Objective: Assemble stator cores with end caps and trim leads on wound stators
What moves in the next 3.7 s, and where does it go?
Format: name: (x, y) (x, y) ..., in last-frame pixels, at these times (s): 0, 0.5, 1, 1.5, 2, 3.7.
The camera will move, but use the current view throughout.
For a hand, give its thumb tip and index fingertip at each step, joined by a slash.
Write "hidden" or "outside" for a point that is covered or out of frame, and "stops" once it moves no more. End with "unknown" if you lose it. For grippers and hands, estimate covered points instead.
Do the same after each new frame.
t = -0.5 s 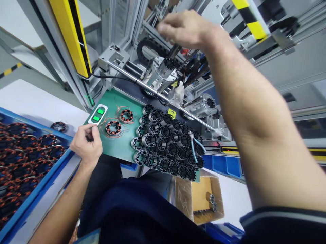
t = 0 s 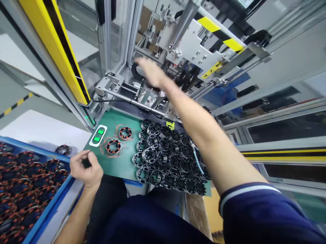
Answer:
copper-wound stator with loose leads: (113, 147) (113, 147) (88, 162) (119, 203) (149, 241) (150, 234)
left hand: (90, 151)/(87, 150) (115, 153)/(99, 144) (100, 155)/(92, 146) (126, 203)/(121, 184) outside/(151, 208) outside/(153, 221)
right hand: (134, 57)/(135, 67) (214, 61)/(193, 68) (209, 89)/(209, 86) (211, 171)/(214, 168) (210, 173)/(206, 171) (161, 239)/(161, 235)

